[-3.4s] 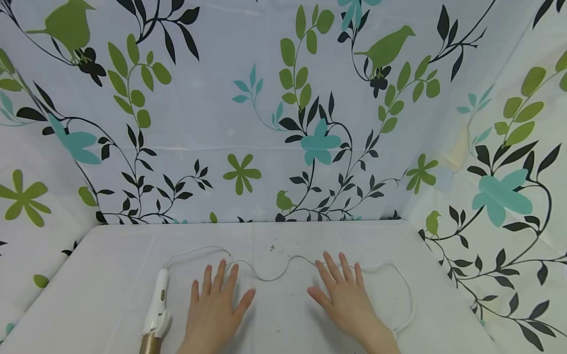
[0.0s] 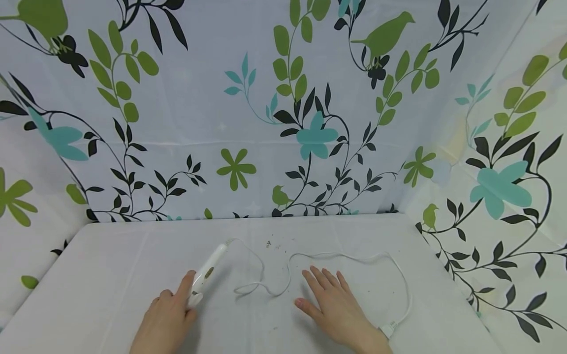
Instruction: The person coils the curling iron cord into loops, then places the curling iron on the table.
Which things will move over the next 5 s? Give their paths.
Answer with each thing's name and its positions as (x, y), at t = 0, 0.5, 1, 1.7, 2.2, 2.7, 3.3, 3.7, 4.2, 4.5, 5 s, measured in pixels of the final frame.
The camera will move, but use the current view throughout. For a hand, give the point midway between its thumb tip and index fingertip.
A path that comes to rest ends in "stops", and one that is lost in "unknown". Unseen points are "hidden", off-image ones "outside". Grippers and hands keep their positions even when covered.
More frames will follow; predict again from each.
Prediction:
white and gold curling iron: (188, 299) (191, 297) (196, 296) (213, 292) (226, 293) (228, 291) (224, 292) (216, 294) (214, 296) (220, 299) (230, 302)
white power cord with plug: (291, 260) (289, 260) (289, 261) (290, 284) (289, 292) (288, 297) (291, 298) (292, 299) (296, 289) (312, 281) (299, 312)
left hand: (190, 291) (198, 287) (203, 286) (225, 289) (237, 291) (235, 289) (233, 291) (228, 293) (230, 295) (236, 301) (241, 306)
right hand: (295, 284) (294, 284) (292, 284) (276, 289) (268, 297) (266, 296) (268, 305) (270, 316) (270, 323) (273, 318) (283, 297)

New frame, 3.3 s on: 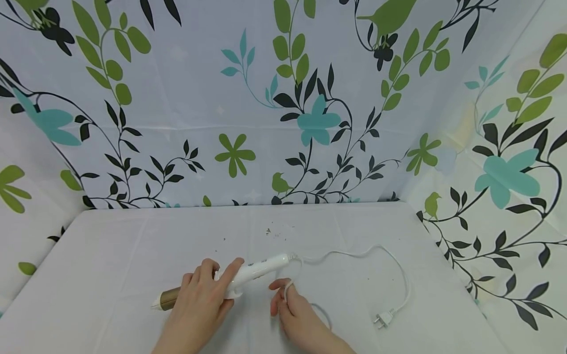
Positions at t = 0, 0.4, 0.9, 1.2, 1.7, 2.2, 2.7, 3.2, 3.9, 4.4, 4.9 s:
white and gold curling iron: (222, 282) (215, 284) (213, 286) (219, 289) (229, 292) (233, 292) (230, 290) (227, 290) (216, 283) (211, 282) (201, 281)
white power cord with plug: (291, 286) (292, 287) (296, 278) (312, 270) (299, 301) (302, 304) (302, 304) (306, 299) (298, 278) (284, 278) (277, 288)
left hand: (232, 280) (227, 282) (230, 284) (236, 290) (241, 295) (243, 297) (241, 294) (246, 292) (236, 284) (232, 280) (222, 277)
right hand: (268, 293) (270, 304) (269, 312) (273, 308) (283, 287) (294, 270) (294, 268) (287, 269) (272, 286) (270, 305) (258, 316)

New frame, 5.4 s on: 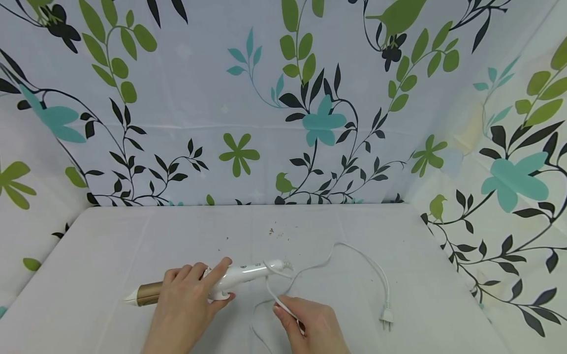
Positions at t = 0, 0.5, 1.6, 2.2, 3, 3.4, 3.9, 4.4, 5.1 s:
white and gold curling iron: (207, 283) (218, 288) (238, 304) (242, 305) (240, 300) (238, 298) (230, 292) (222, 287) (215, 282)
white power cord with plug: (287, 289) (298, 286) (305, 318) (302, 308) (302, 306) (302, 304) (301, 296) (299, 287) (299, 293)
left hand: (226, 279) (237, 288) (255, 310) (255, 314) (253, 305) (252, 302) (247, 294) (242, 286) (235, 279)
right hand: (268, 307) (277, 317) (291, 301) (295, 289) (288, 282) (286, 280) (280, 286) (272, 303) (266, 315)

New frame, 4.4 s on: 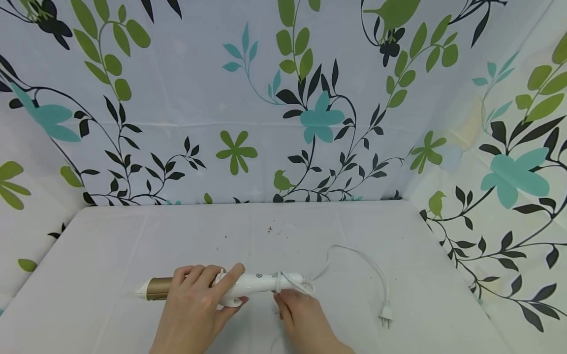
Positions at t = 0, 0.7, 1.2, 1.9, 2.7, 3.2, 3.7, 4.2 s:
white and gold curling iron: (220, 286) (212, 282) (210, 282) (207, 282) (215, 286) (231, 294) (241, 300) (244, 302)
white power cord with plug: (298, 285) (298, 291) (298, 297) (301, 299) (301, 287) (302, 291) (301, 313) (303, 316)
left hand: (240, 285) (232, 279) (228, 280) (226, 282) (233, 286) (246, 300) (253, 306) (255, 308)
right hand: (271, 302) (264, 314) (267, 331) (264, 337) (287, 309) (289, 306) (305, 294) (306, 288)

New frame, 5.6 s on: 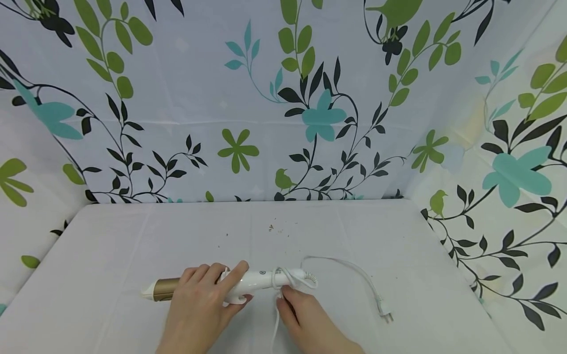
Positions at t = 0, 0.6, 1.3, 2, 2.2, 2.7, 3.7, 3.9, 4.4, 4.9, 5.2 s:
white and gold curling iron: (225, 284) (219, 281) (196, 276) (216, 282) (219, 284) (227, 289) (236, 294) (235, 292) (233, 290) (230, 288) (225, 287)
white power cord with plug: (291, 279) (281, 275) (270, 272) (286, 274) (288, 278) (295, 288) (297, 292) (296, 290) (293, 285) (292, 282) (286, 280)
left hand: (243, 283) (236, 278) (217, 269) (234, 279) (237, 283) (245, 291) (251, 298) (250, 295) (251, 291) (248, 287) (243, 287)
right hand: (271, 303) (261, 336) (272, 311) (297, 296) (301, 291) (304, 274) (287, 268) (283, 272) (280, 284) (269, 297) (261, 319)

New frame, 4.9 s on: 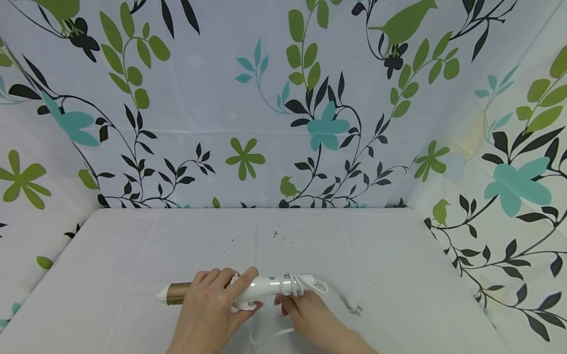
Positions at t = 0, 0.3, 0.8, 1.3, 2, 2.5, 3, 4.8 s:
white power cord with plug: (296, 286) (291, 284) (287, 283) (285, 283) (281, 283) (286, 291) (292, 291) (293, 286)
right hand: (273, 300) (265, 322) (262, 347) unknown

